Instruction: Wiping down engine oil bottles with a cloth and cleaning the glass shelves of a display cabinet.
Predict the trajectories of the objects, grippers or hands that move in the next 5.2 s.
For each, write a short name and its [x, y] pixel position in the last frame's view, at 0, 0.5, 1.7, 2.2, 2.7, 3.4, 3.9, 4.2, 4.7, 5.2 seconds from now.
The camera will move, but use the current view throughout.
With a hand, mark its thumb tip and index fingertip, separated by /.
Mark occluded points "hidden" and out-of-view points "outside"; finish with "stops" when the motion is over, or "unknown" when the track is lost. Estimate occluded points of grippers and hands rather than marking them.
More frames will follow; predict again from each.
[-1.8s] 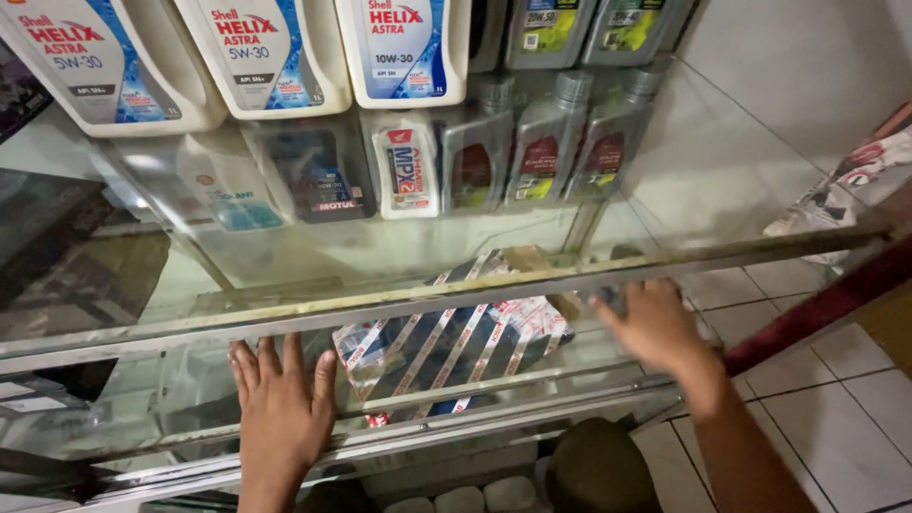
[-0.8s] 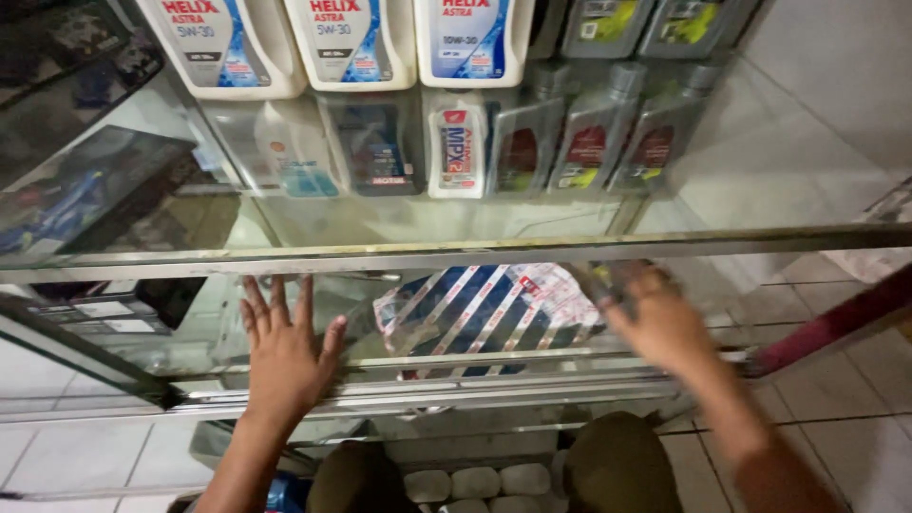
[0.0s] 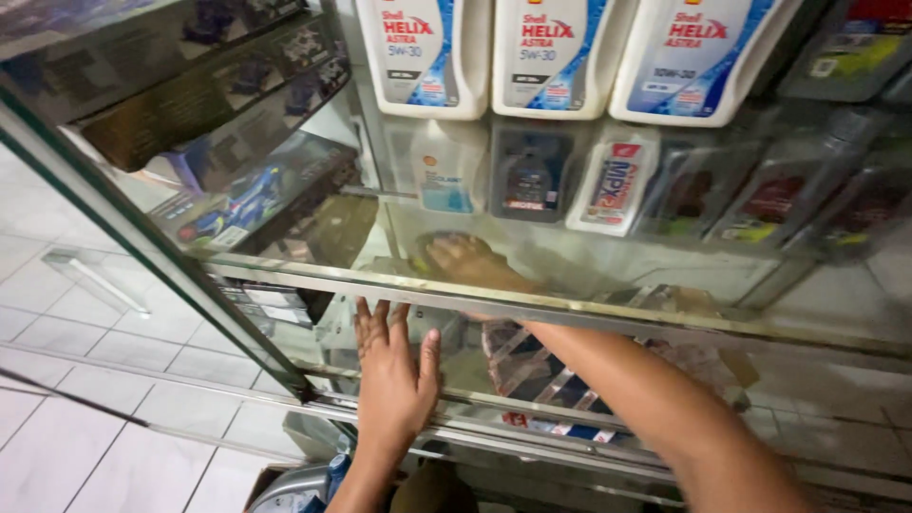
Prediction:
dark grey cleaning cloth: [439, 254] [359, 309] [711, 356] [640, 355] [740, 340] [575, 354] [654, 428] [645, 445] [334, 318] [421, 141]
left hand: [435, 337]/[405, 302] [421, 338]/[406, 307] [545, 334]/[499, 299] [526, 341]/[484, 295] [493, 338]/[442, 296] [630, 425]/[575, 342] [694, 494]/[651, 369] [663, 489]/[633, 412] [394, 343]/[273, 303] [485, 149]/[463, 140]
right hand: [442, 292]/[431, 248] [388, 297]/[398, 300] [658, 358]/[676, 367] [621, 392]/[632, 344] [712, 334]/[733, 364] [601, 408]/[565, 357] [685, 390]/[660, 379] [742, 396]/[730, 386] outside outside

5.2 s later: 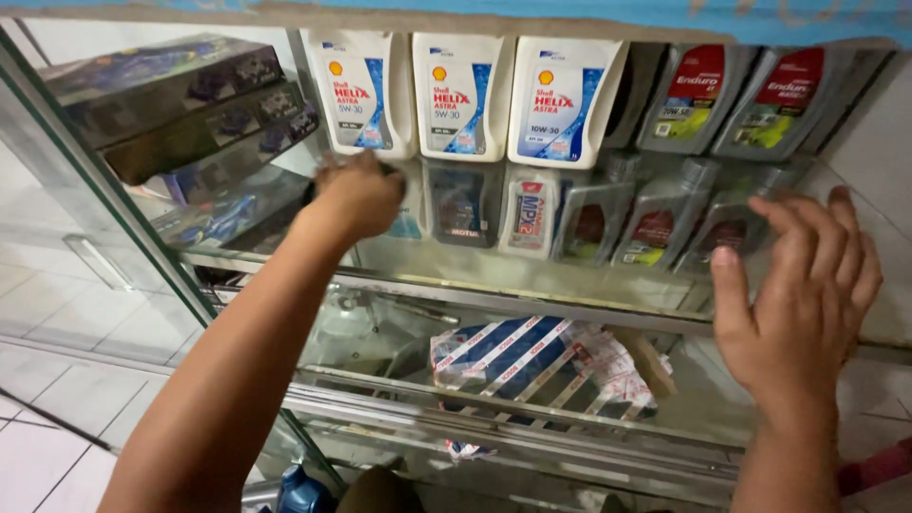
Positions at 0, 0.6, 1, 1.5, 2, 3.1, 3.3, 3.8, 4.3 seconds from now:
dark grey cleaning cloth: [356, 177] [342, 213] [538, 215] [608, 265] [697, 194] [778, 183] [573, 213] [687, 256] [772, 205]
left hand: [401, 183]/[391, 179] [347, 195]/[348, 186] [555, 242]/[553, 226] [624, 299]/[597, 126] [536, 227]/[501, 154] [532, 213]/[508, 167] [531, 217]/[507, 171] [523, 217]/[483, 168] [530, 209]/[496, 165]
right hand: [724, 247]/[765, 209] [715, 252]/[744, 213] [727, 255]/[735, 220] [623, 271]/[612, 245] [705, 210]/[693, 215] [736, 203]/[734, 201] [572, 243]/[572, 230] [665, 287]/[671, 254] [737, 223]/[741, 242]

